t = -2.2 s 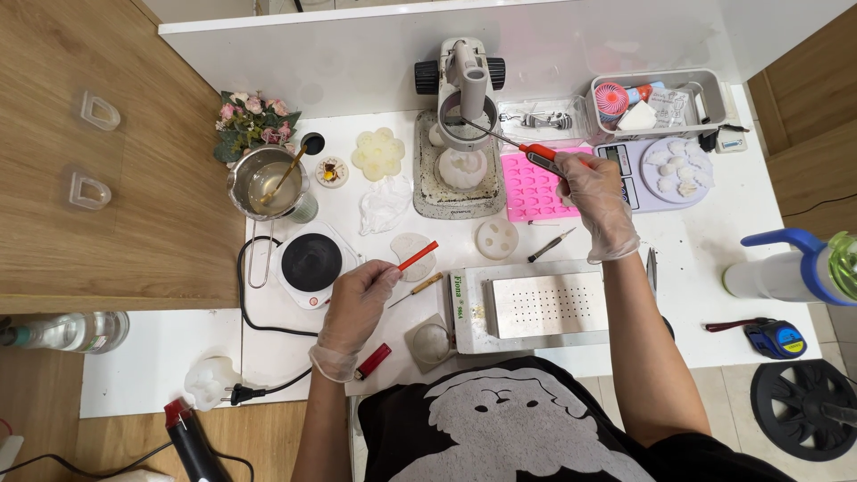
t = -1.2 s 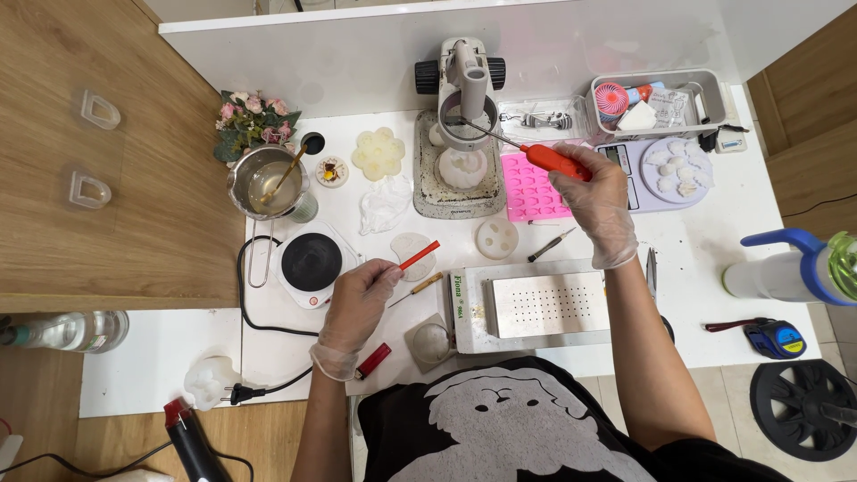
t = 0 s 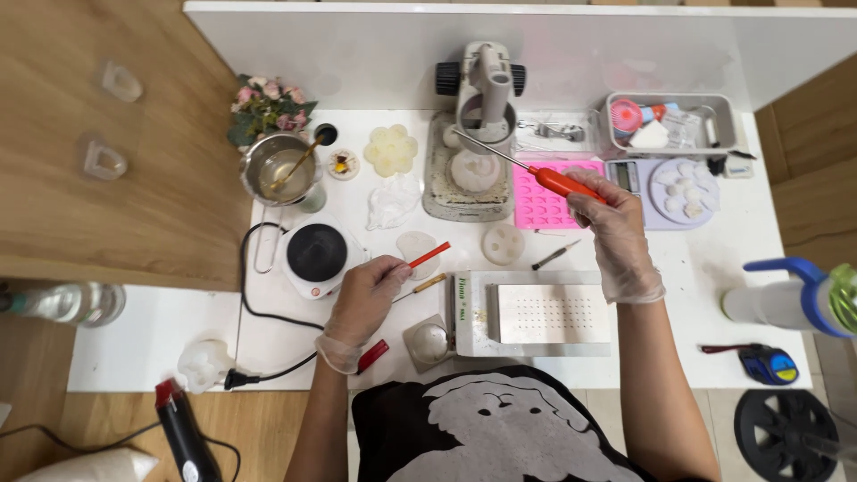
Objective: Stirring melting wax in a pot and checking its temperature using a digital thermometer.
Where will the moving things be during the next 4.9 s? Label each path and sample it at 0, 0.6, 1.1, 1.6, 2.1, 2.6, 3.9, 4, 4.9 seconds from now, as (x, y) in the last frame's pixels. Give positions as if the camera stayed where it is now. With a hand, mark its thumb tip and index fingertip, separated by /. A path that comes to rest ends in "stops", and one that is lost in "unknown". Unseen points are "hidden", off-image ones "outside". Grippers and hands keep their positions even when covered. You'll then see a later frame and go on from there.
red digital probe thermometer: (554, 181) (342, 173) (338, 172) (402, 156) (348, 167) (333, 168) (370, 164) (368, 163) (343, 163)
thin red probe cover: (427, 256) (353, 284) (324, 296) (368, 272) (362, 286) (354, 288) (352, 289) (352, 288) (360, 285)
left hand: (406, 269)/(409, 272) (334, 305)/(341, 307) (304, 316)/(316, 318) (347, 291)/(351, 293) (345, 306)/(351, 308) (338, 312)/(346, 314) (335, 308)/(345, 312) (335, 308)/(345, 312) (342, 305)/(350, 307)
right hand: (569, 199)/(568, 176) (348, 175)/(353, 157) (345, 178)/(347, 161) (430, 149)/(422, 157) (359, 176)/(350, 150) (347, 176)/(329, 157) (385, 145)/(386, 162) (384, 145)/(385, 161) (357, 174)/(337, 149)

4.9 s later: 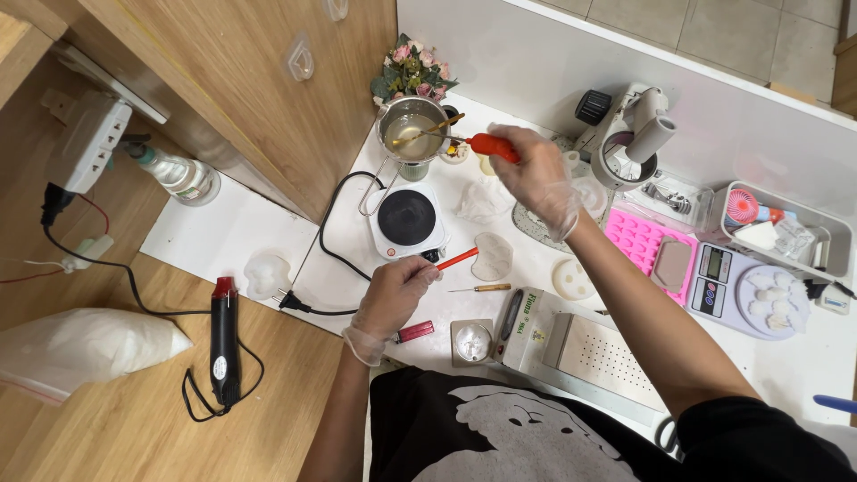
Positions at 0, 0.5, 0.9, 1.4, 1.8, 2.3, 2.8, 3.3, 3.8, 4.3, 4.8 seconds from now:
red digital probe thermometer: (486, 145) (499, 137) (551, 167) (702, 237) (693, 224) (686, 220) stops
thin red probe cover: (455, 260) (459, 260) (465, 261) (512, 266) stops
left hand: (434, 271)/(436, 276) (438, 271)/(438, 276) (443, 271)/(445, 277) (489, 272)/(487, 275) stops
right hand: (493, 159)/(486, 130) (519, 125)/(514, 141) (581, 163)/(574, 179) (742, 247)/(726, 253) (720, 234)/(709, 234) (706, 225)/(700, 224) (706, 222)/(699, 225) (702, 224)/(698, 223) (688, 243)/(704, 222) (687, 252)/(704, 219) (695, 251)/(693, 220)

